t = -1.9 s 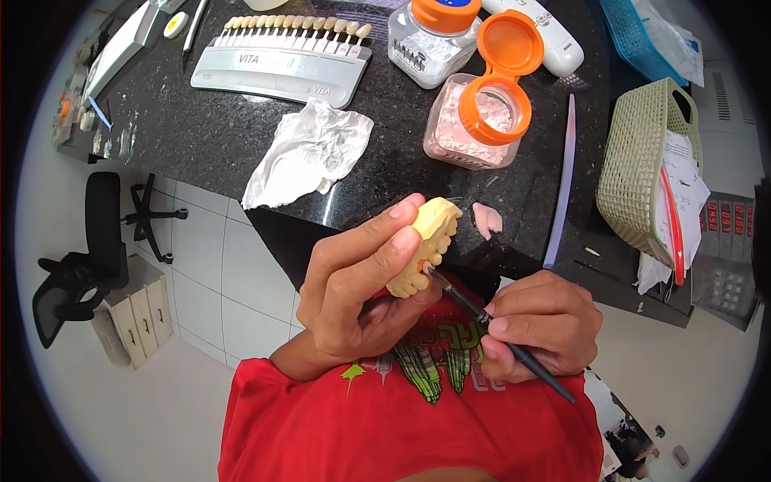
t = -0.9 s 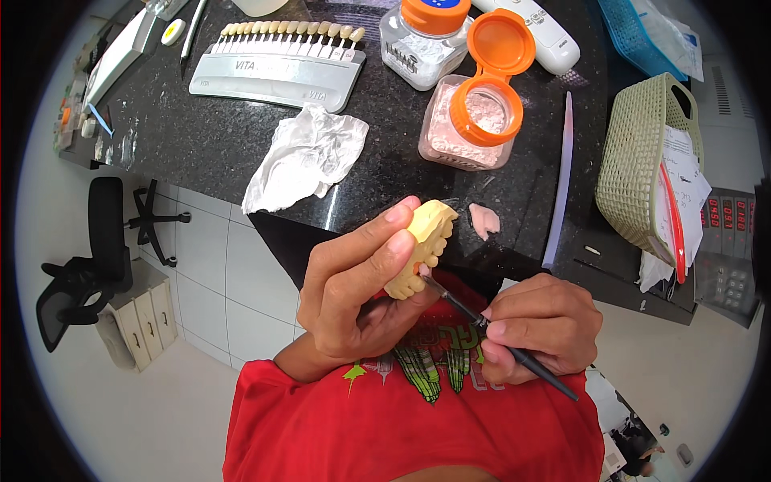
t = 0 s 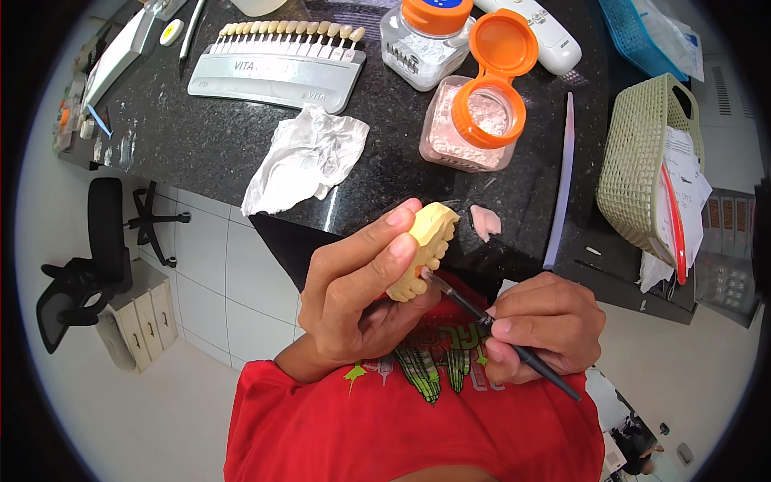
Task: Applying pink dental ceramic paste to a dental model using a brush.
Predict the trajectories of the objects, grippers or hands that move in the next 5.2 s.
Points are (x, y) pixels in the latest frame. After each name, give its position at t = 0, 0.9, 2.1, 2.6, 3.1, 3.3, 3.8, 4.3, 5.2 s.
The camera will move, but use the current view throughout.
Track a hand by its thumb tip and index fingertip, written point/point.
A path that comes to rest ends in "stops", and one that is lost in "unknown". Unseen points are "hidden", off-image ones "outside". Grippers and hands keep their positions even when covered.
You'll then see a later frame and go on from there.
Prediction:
black-handled brush: (502, 334) (503, 333) (502, 335) (499, 334) (498, 334) (498, 334) (529, 317) (554, 302) (558, 309)

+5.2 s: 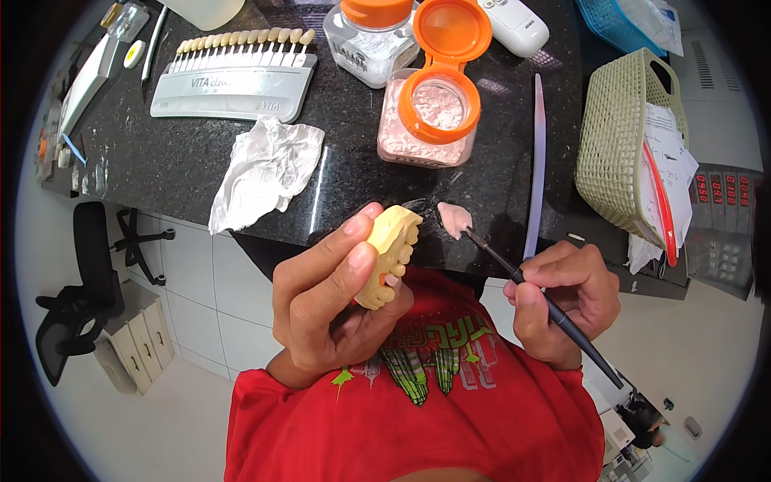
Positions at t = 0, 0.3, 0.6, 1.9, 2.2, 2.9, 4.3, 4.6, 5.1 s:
black-handled brush: (542, 301) (540, 300) (515, 307) (481, 334) (479, 333) (480, 334) (507, 330) (553, 284) (542, 295)
left hand: (391, 257)/(367, 245) (394, 258)/(366, 243) (402, 260)/(370, 241) (418, 268)/(372, 241) (408, 263)/(371, 244) unknown
right hand: (511, 281)/(533, 276) (507, 280)/(530, 273) (492, 309)/(520, 294) (462, 336)/(477, 324) (457, 340)/(480, 325) (464, 333)/(477, 321) (481, 346)/(506, 325) (516, 298)/(535, 273) (515, 275)/(532, 267)

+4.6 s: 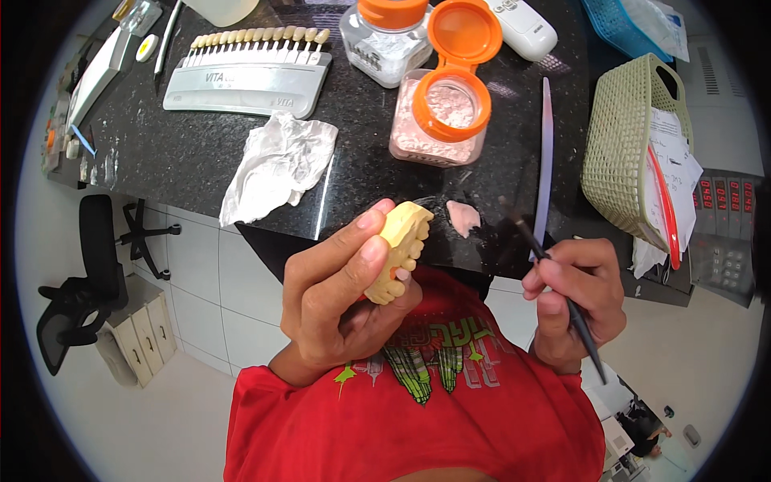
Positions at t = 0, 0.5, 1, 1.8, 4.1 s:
black-handled brush: (558, 284) (546, 295) (547, 296) (516, 322) (490, 329)
left hand: (401, 255)/(378, 239) (399, 252)/(377, 235) (398, 251)/(376, 235) (410, 252)/(383, 232) (418, 259)/(387, 235)
right hand: (521, 297)/(540, 272) (521, 275)/(537, 267) (518, 277)/(537, 270) (483, 342)/(511, 321) (477, 333)/(489, 324)

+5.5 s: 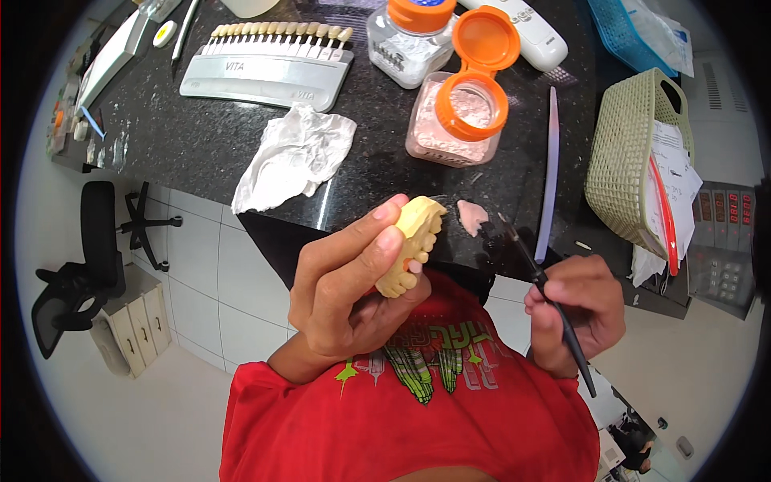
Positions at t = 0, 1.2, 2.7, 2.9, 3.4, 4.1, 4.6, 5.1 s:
black-handled brush: (548, 296) (546, 305) (539, 300) (524, 316) (495, 325) stops
right hand: (526, 302)/(551, 285) (524, 286)/(537, 277) (511, 299)/(537, 282) (493, 342)/(519, 311) (473, 331)/(491, 315) stops

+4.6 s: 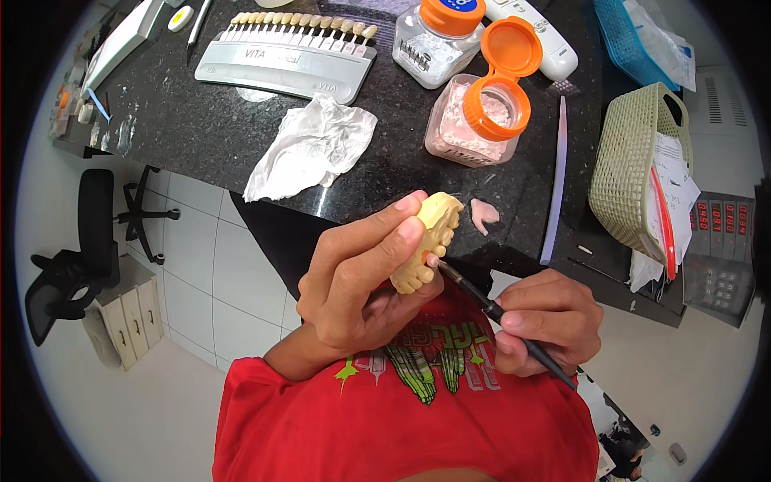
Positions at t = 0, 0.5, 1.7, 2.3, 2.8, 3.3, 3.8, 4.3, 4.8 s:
yellow dental model: (430, 241) (430, 240) (432, 241) (432, 241) (433, 241) (431, 242) (433, 241) (347, 257) (272, 179)
black-handled brush: (505, 322) (505, 324) (506, 321) (505, 325) (505, 324) (505, 325) (506, 322) (522, 305) (430, 272)
left hand: (436, 252)/(418, 219) (438, 251)/(417, 219) (438, 253)/(416, 220) (437, 253)/(420, 220) (437, 252)/(420, 220) (437, 252)/(418, 222) (439, 253)/(422, 218) (355, 263)/(316, 232) (286, 202)/(253, 155)
right hand: (480, 332)/(506, 316) (479, 330)/(501, 315) (482, 331)/(505, 316) (481, 332)/(500, 316) (482, 332)/(501, 317) (481, 335)/(501, 316) (483, 331)/(502, 315) (487, 344)/(517, 324) (422, 273)/(397, 249)

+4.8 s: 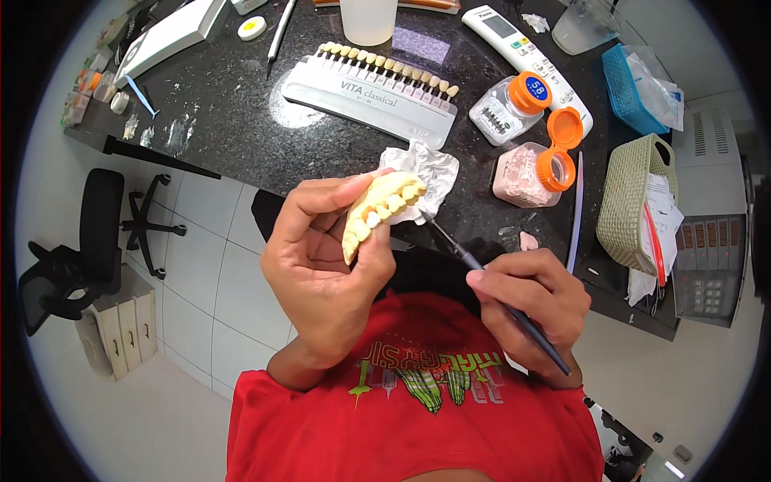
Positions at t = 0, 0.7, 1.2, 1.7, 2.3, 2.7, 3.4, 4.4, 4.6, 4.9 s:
yellow dental model: (375, 206) (411, 244) (490, 259) (489, 257) (491, 258) stops
black-handled brush: (494, 287) (583, 307) (566, 310) (568, 315) (567, 314) (567, 312) (566, 312) (548, 320) stops
left hand: (380, 227)/(362, 183) (409, 252)/(392, 219) (479, 262)/(484, 237) (481, 262)/(485, 235) (489, 265)/(489, 235) stops
right hand: (482, 290)/(476, 268) (568, 304)/(582, 292) (546, 303)/(562, 295) (553, 309)/(566, 303) (551, 305)/(563, 298) (548, 303)/(563, 296) (544, 317)/(568, 303) (532, 332)/(554, 317) stops

